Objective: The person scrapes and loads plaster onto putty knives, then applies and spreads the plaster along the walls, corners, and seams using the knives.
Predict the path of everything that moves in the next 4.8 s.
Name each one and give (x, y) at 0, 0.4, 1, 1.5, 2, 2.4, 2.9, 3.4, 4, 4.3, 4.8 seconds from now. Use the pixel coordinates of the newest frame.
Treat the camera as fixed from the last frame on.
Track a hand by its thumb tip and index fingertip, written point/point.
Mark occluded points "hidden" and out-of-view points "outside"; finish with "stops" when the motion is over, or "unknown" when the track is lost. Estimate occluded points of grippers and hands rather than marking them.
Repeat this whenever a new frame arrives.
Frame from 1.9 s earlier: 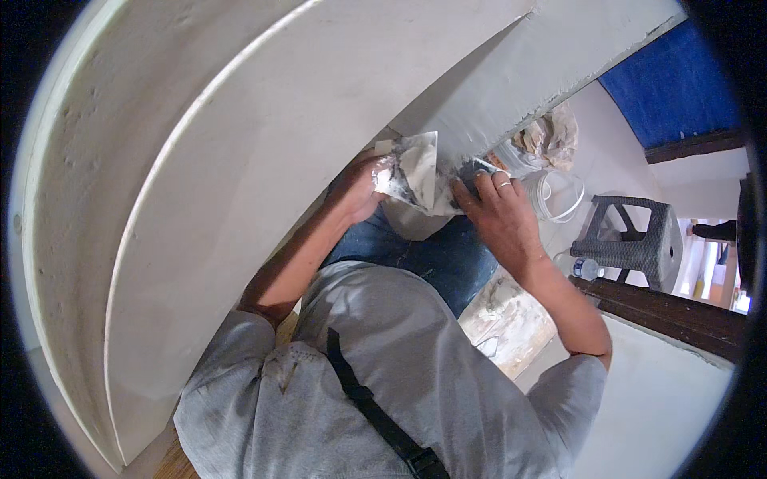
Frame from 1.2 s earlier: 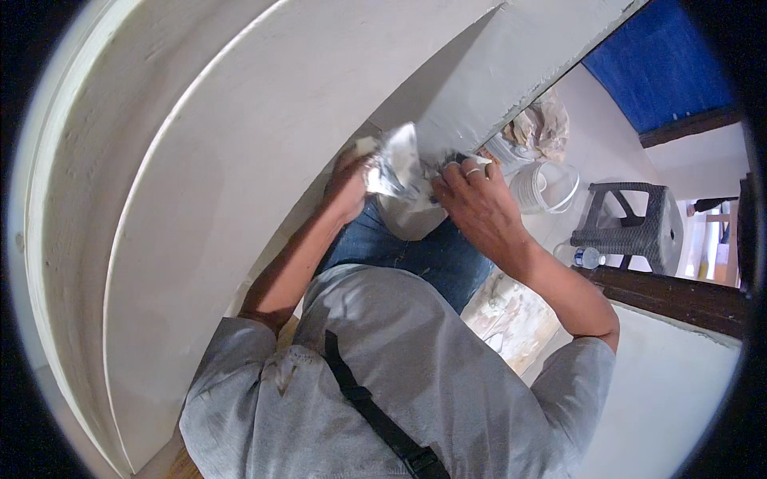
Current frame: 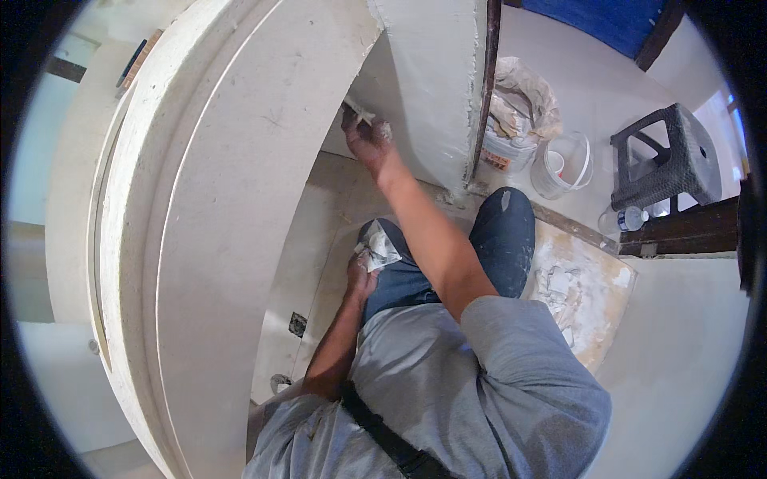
wide metal putty knife with cream grip: (360, 114) (357, 139) (365, 87) (357, 136) (396, 72) (377, 145) (407, 83) (396, 149) (483, 84) (435, 176) (450, 77)
right hand: (370, 109)/(357, 105) (371, 142)/(366, 139) (381, 92)/(375, 88) (373, 137)/(368, 136) (412, 86)/(397, 77) (392, 146)/(387, 146) (433, 93)/(413, 85) (410, 150)/(404, 146) (517, 122)/(490, 101) (445, 175)/(442, 173) (490, 100)/(459, 90)

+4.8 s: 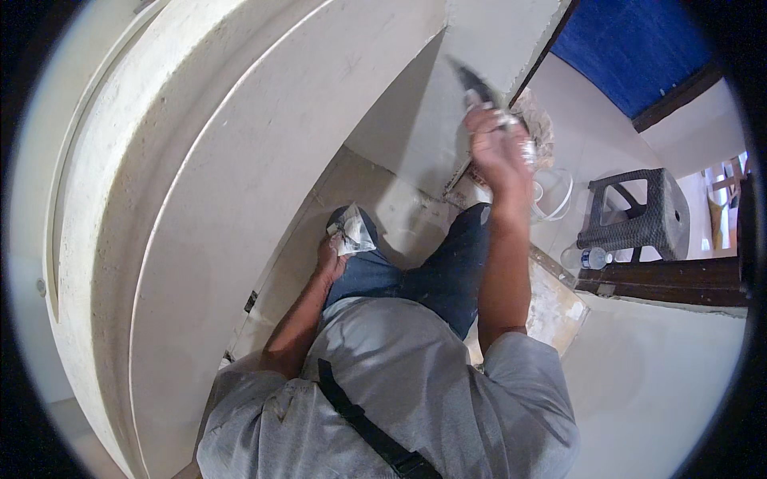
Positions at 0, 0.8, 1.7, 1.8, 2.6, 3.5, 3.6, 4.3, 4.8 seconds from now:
wide metal putty knife with cream grip: (351, 232) (389, 199) (387, 205) (385, 206) (334, 215) (349, 235) stops
wide metal putty knife with cream grip: (478, 89) (427, 203) (425, 190) (418, 191) (419, 194) (436, 132) (442, 112) (421, 176) (438, 127)
left hand: (337, 232)/(345, 226) (368, 202)/(372, 188) (374, 195)/(387, 186) (374, 195)/(388, 186) (333, 223)/(327, 207) (339, 235)/(342, 227) stops
right hand: (508, 120)/(483, 102) (440, 232)/(426, 202) (439, 222)/(423, 201) (434, 224)/(417, 201) (429, 202)/(428, 196) (448, 131)/(436, 125) (465, 114)/(451, 107) (429, 174)/(426, 171) (458, 134)/(450, 123)

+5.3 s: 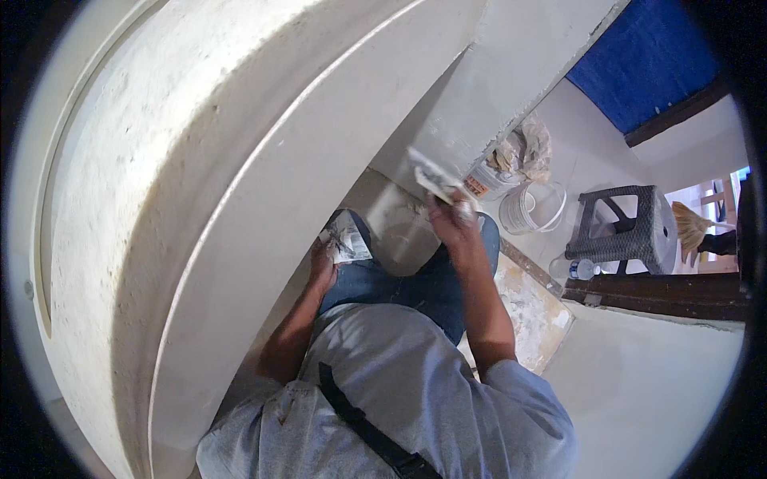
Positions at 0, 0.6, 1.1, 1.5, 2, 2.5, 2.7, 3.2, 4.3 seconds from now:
wide metal putty knife with cream grip: (434, 176) (471, 119) (431, 180) (501, 152) (431, 178) (472, 120) (510, 128) (414, 161) (425, 184)
right hand: (452, 184)/(444, 178) (490, 133)/(477, 121) (446, 180)/(440, 176) (522, 178)/(506, 164) (441, 178)/(438, 174) (494, 136)/(481, 120) (527, 163)/(515, 138) (423, 158)/(419, 154) (434, 187)/(430, 183)

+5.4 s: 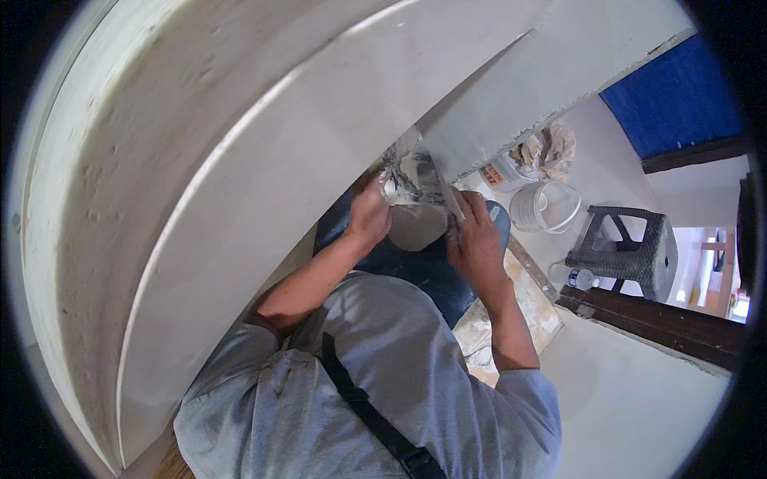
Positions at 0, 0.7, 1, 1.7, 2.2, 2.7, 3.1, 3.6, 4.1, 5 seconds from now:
wide metal putty knife with cream grip: (410, 174) (394, 179) (395, 181) (382, 171) (408, 176) (415, 200) (394, 204) (395, 195) (384, 184) (367, 136)
wide metal putty knife with cream grip: (449, 198) (459, 197) (465, 197) (463, 219) (437, 213) (448, 204) (469, 193) (451, 199) (462, 210) (496, 242)
left hand: (385, 168)/(397, 159) (371, 173)/(384, 165) (375, 182)/(382, 174) (364, 170)/(369, 159) (388, 191)/(391, 179) (395, 213)/(405, 194) (376, 199)/(384, 189) (376, 194)/(386, 182) (364, 190)/(376, 180) (357, 130)/(362, 129)
right hand: (457, 226)/(456, 192) (470, 214)/(471, 199) (475, 207)/(472, 203) (479, 221)/(473, 212) (454, 216)/(449, 210) (468, 210)/(462, 206) (482, 209)/(486, 197) (461, 220)/(466, 194) (471, 227)/(470, 215) (510, 252)/(499, 237)

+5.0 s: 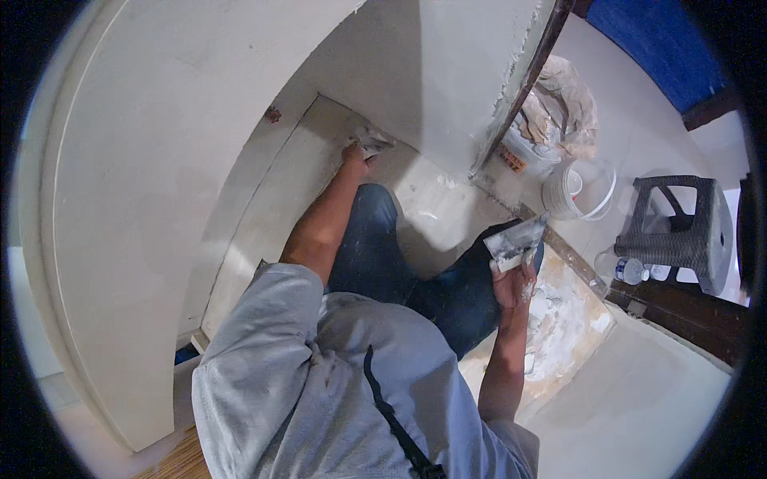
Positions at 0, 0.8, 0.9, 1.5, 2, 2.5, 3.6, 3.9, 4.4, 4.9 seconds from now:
wide metal putty knife with cream grip: (373, 143) (380, 143) (380, 140) (375, 121) (357, 138) (383, 137) (346, 115) (384, 148) (392, 140) (361, 87)
wide metal putty knife with cream grip: (515, 242) (487, 267) (485, 268) (492, 272) (492, 268) (484, 274) (500, 267) (498, 273) (498, 276) (506, 261)
left hand: (361, 138)/(367, 136) (370, 138)/(373, 139) (370, 135)/(375, 137) (366, 106)/(371, 109) (365, 142)/(357, 128) (386, 146)/(379, 131) (341, 111)/(344, 109) (392, 160)/(381, 148) (396, 153)/(388, 140) (347, 82)/(355, 74)
right hand: (532, 253)/(520, 235) (506, 272)/(488, 255) (504, 271)/(485, 254) (510, 277)/(492, 259) (507, 271)/(494, 253) (503, 275)/(486, 260) (514, 271)/(503, 252) (513, 272)/(500, 256) (514, 278)/(501, 259) (518, 267)/(506, 250)

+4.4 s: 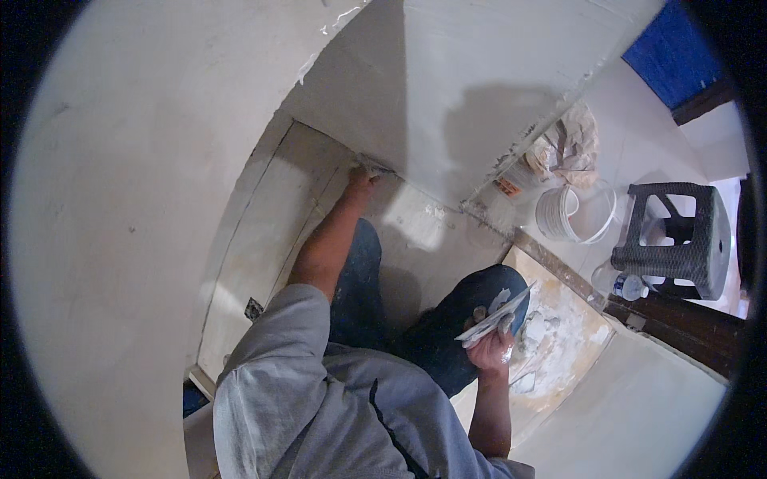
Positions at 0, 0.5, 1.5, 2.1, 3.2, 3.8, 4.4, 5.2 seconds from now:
wide metal putty knife with cream grip: (374, 165) (335, 124) (368, 148) (339, 201) (374, 209) (341, 205) stops
wide metal putty knife with cream grip: (494, 319) (502, 304) (500, 305) (508, 281) (579, 322) (495, 328) (500, 326) (503, 321)
left hand: (379, 179)/(370, 166) (318, 120)/(326, 109) (364, 146)/(368, 140) (324, 223)/(327, 193) (361, 223)/(364, 214) (330, 211)/(334, 201) stops
right hand: (510, 319)/(496, 302) (514, 309)/(501, 293) (515, 307)/(503, 292) (525, 288)/(514, 269) (582, 339)/(581, 325) (484, 342)/(493, 327) (494, 340)/(499, 324) (495, 337)/(502, 321)

